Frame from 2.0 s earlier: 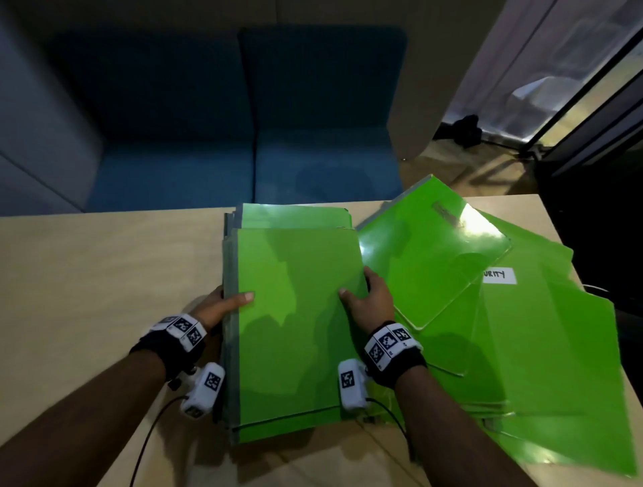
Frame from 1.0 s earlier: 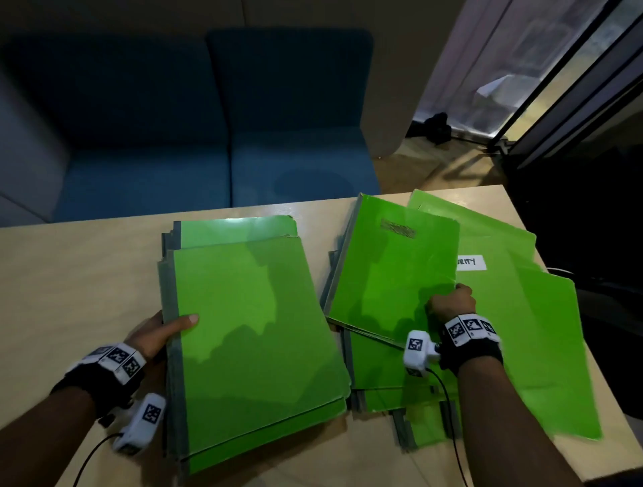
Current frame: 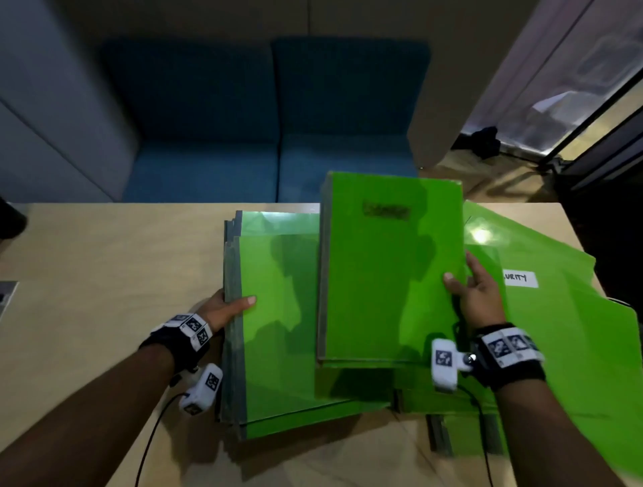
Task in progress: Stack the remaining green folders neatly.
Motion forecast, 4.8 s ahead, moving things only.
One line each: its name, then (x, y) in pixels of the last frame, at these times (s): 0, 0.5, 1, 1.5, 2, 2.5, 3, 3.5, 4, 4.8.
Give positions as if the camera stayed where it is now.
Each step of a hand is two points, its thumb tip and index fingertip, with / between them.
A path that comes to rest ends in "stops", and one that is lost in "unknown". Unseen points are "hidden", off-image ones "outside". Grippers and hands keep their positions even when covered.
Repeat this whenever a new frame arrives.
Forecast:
thick stack of green folders: (293, 326) (296, 325) (301, 327) (298, 329) (296, 327) (310, 324) (307, 325) (309, 330) (307, 331) (297, 329)
green folder with smudged label: (392, 269) (300, 328) (306, 331) (305, 333) (302, 330) (319, 328) (268, 328) hidden hidden hidden
green folder with black scribble: (417, 380) (417, 380) (447, 321) (465, 345) (510, 337) (515, 324) (340, 316) (313, 334) (305, 334) (294, 333)
bunch of plain green folders: hidden hidden hidden (452, 325) (452, 325) (452, 325) (452, 325) (454, 328) (460, 331) (558, 365)
left hand: (255, 297)/(246, 289) (262, 299)/(237, 290) (253, 298)/(238, 290) (251, 301)/(234, 292) (245, 298)/(234, 292) (265, 297)/(250, 290) (262, 297)/(247, 288) (257, 301)/(243, 294) (255, 301)/(246, 301) (244, 299)/(237, 298)
right hand: (441, 275)/(464, 246) (349, 312)/(364, 288) (457, 328)/(495, 337) (487, 335)/(540, 340) (532, 324)/(594, 331) (543, 311)/(589, 314) (377, 289)/(407, 276) (417, 288)/(436, 281) (469, 314)/(505, 309) (573, 375)/(616, 394)

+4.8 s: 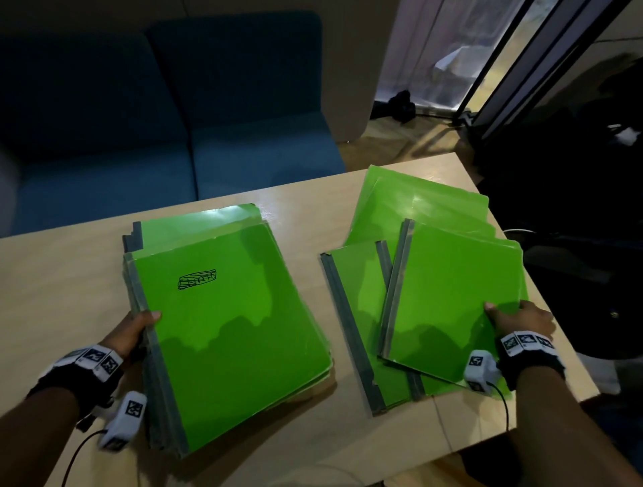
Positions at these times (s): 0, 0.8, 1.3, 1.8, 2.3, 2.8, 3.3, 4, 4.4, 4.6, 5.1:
thick stack of green folders: (227, 329) (218, 331) (232, 325) (235, 326) (235, 325) (236, 325) (240, 323) (236, 329) (241, 333) (245, 332) (240, 334)
green folder with black scribble: (233, 333) (215, 338) hidden hidden hidden hidden hidden hidden hidden hidden hidden
bunch of plain green folders: (454, 301) (267, 305) (195, 332) (226, 333) (232, 333) (231, 333) (223, 333) hidden hidden hidden hidden
green folder with chipped edge: (432, 316) (432, 316) (432, 316) (440, 316) (384, 332) (400, 319) (406, 274) (175, 344) (220, 334) (229, 334) (233, 331)
green folder with grey spine: (362, 316) (362, 316) (362, 316) (362, 316) (362, 316) (357, 334) (349, 283) hidden hidden hidden hidden
glossy green folder: (417, 213) (417, 213) (417, 213) (417, 213) (417, 213) (417, 213) (417, 213) (417, 213) (417, 213) (408, 248) (354, 294)
left hand: (156, 314)/(153, 314) (163, 317)/(158, 316) (138, 303)/(154, 319) (160, 310)/(161, 309) (158, 313)/(162, 315) (158, 309)/(160, 312) (163, 308)/(161, 309) (147, 303)/(159, 311) (159, 318)/(159, 314) (154, 318)/(155, 317) (151, 316)/(166, 310)
right hand: (482, 306)/(518, 313) (342, 270)/(364, 230) (274, 288)/(298, 261) (423, 281)/(439, 267) (407, 314)/(445, 285) (417, 300)/(457, 286) (450, 258)/(466, 242) (271, 293)/(299, 261) (288, 275)/(298, 264) (378, 266)/(391, 249) (384, 274)/(414, 243)

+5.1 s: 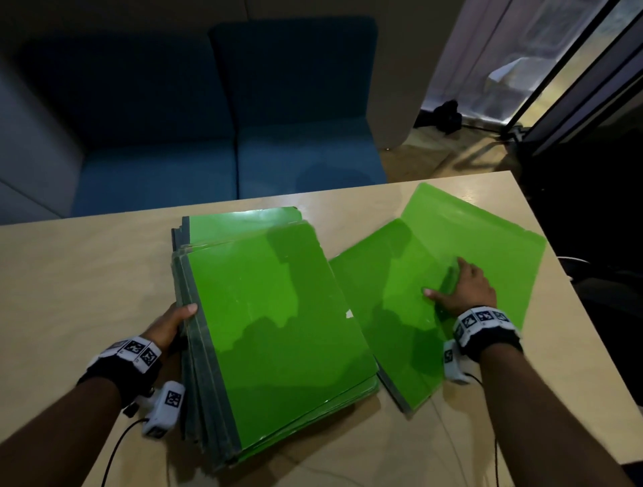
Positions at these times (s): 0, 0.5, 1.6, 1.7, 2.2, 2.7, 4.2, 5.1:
thick stack of green folders: (273, 334) (273, 333) (281, 328) (277, 329) (274, 327) (278, 330) (268, 393) (265, 412)
glossy green folder: (397, 311) (432, 258) (438, 235) (371, 256) (203, 343) (207, 332) (171, 414) outside
glossy green folder: (480, 246) (480, 246) (375, 207) (316, 229) hidden hidden hidden hidden
left hand: (194, 307)/(206, 303) (200, 309)/(209, 299) (207, 306)/(206, 304) (202, 303)/(204, 303) (184, 295)/(196, 298) (196, 291)/(194, 292) (201, 356)/(179, 338) (192, 351)/(176, 331)
right hand: (425, 292)/(459, 262) (459, 245)/(484, 216) (473, 251)/(473, 246) (418, 270)/(419, 251) (326, 310)/(328, 272) (302, 259)/(327, 244) (255, 309)/(277, 293) (297, 326)/(334, 301)

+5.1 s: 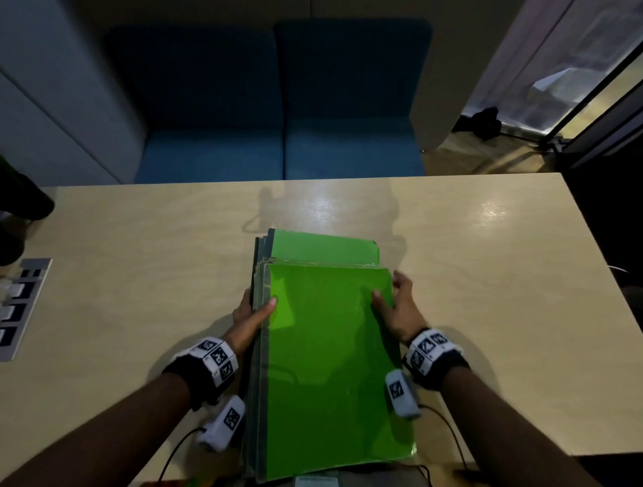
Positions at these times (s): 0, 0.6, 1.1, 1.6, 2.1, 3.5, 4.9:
thick stack of green folders: (332, 359) (330, 359) (334, 360) (332, 362) (328, 360) (315, 342) (303, 228)
glossy green folder: (336, 367) (334, 364) (339, 365) (336, 366) (333, 364) (317, 349) (303, 279)
left hand: (279, 297)/(249, 286) (265, 288)/(255, 281) (289, 311)/(256, 284) (289, 321)/(253, 285) (284, 320)/(250, 285) (267, 292)/(258, 276) (241, 258)/(208, 210)
right hand: (366, 287)/(392, 274) (351, 272)/(363, 265) (318, 278)/(340, 261) (263, 287)/(277, 256) (339, 246)/(344, 249) (358, 275)/(374, 263) (396, 188)/(384, 156)

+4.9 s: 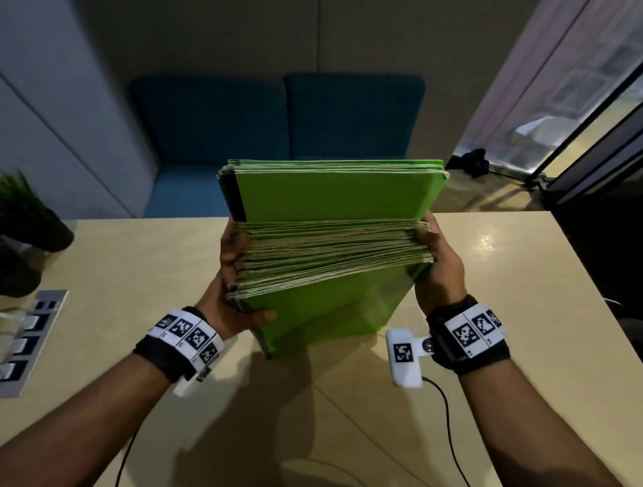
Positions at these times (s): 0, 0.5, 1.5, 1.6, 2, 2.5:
thick stack of green folders: (330, 263) (329, 270) (224, 323) (182, 348) (96, 413) (84, 415)
glossy green folder: (330, 311) (325, 314) (225, 329) (181, 354) (95, 419) (83, 421)
left hand: (277, 292)/(238, 246) (274, 309)/(262, 268) (161, 291)/(158, 284) (116, 312)/(113, 310) (25, 374)/(23, 381) (27, 372)/(31, 380)
right hand: (413, 228)/(401, 199) (383, 268)/(396, 247) (258, 306)/(277, 293) (217, 328)/(241, 313) (136, 388)/(175, 375) (110, 391)/(165, 396)

